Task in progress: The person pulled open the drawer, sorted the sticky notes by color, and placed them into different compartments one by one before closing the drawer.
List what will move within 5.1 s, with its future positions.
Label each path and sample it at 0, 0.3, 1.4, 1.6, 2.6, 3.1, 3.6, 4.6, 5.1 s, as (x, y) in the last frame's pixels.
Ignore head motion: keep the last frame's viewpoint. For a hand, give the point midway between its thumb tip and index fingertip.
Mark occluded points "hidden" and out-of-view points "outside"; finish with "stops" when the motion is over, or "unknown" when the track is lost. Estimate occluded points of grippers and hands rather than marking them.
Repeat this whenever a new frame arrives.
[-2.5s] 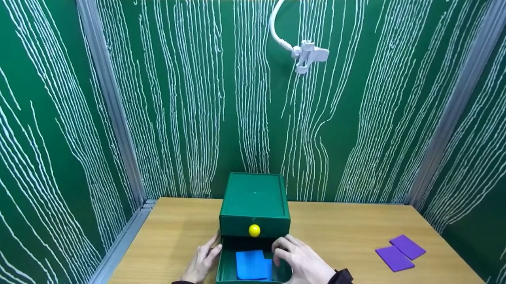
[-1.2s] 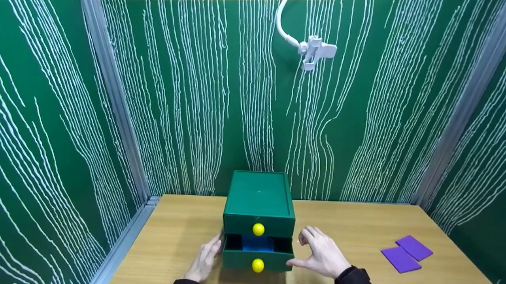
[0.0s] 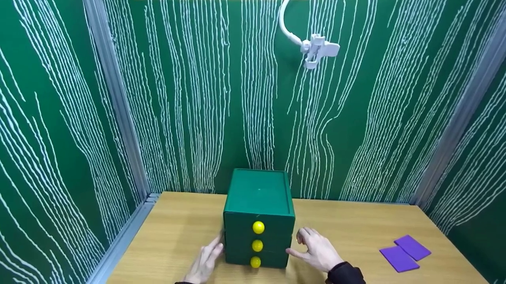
green drawer with yellow knob: (256, 260) (256, 260) (256, 260) (256, 260) (255, 259) (256, 263) (256, 270) (254, 278) (255, 279)
left hand: (232, 236) (234, 238) (239, 243) (240, 242) (236, 246) stops
right hand: (302, 245) (301, 253) (280, 270) (271, 270) (263, 271) (264, 279) outside outside unknown

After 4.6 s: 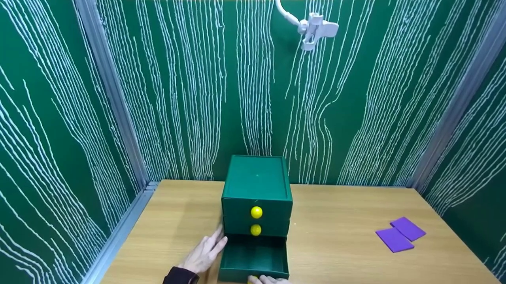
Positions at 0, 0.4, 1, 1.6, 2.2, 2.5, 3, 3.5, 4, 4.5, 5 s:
purple sticky note pad: (395, 240) (395, 240) (395, 240) (388, 237) (372, 248) (353, 249) (310, 253) (283, 256) (267, 257) (259, 252) (261, 260)

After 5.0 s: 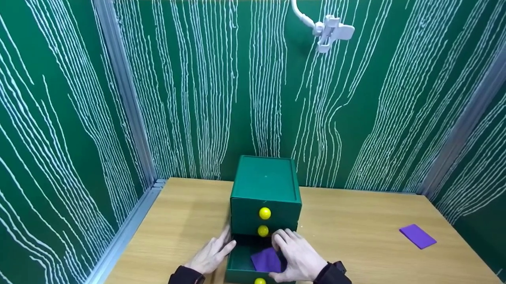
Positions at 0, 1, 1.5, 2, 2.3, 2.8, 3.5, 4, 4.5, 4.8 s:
purple sticky note pad: (417, 236) (417, 236) (419, 234) (417, 242) (414, 247) (406, 245) (344, 235) (307, 247) (325, 256) (325, 255)
right hand: (281, 259) (429, 226) (429, 239) (426, 253) (425, 250) (417, 245) (358, 236) (321, 247) (326, 250) (333, 255)

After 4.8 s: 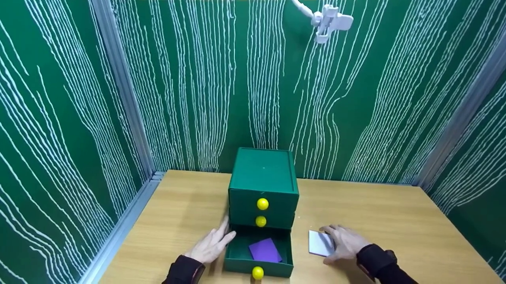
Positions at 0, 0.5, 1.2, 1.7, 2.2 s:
purple sticky note pad: (322, 244) (317, 245) (290, 248) (277, 242) hidden
right hand: (330, 244) (327, 246) (302, 243) (292, 234) unknown

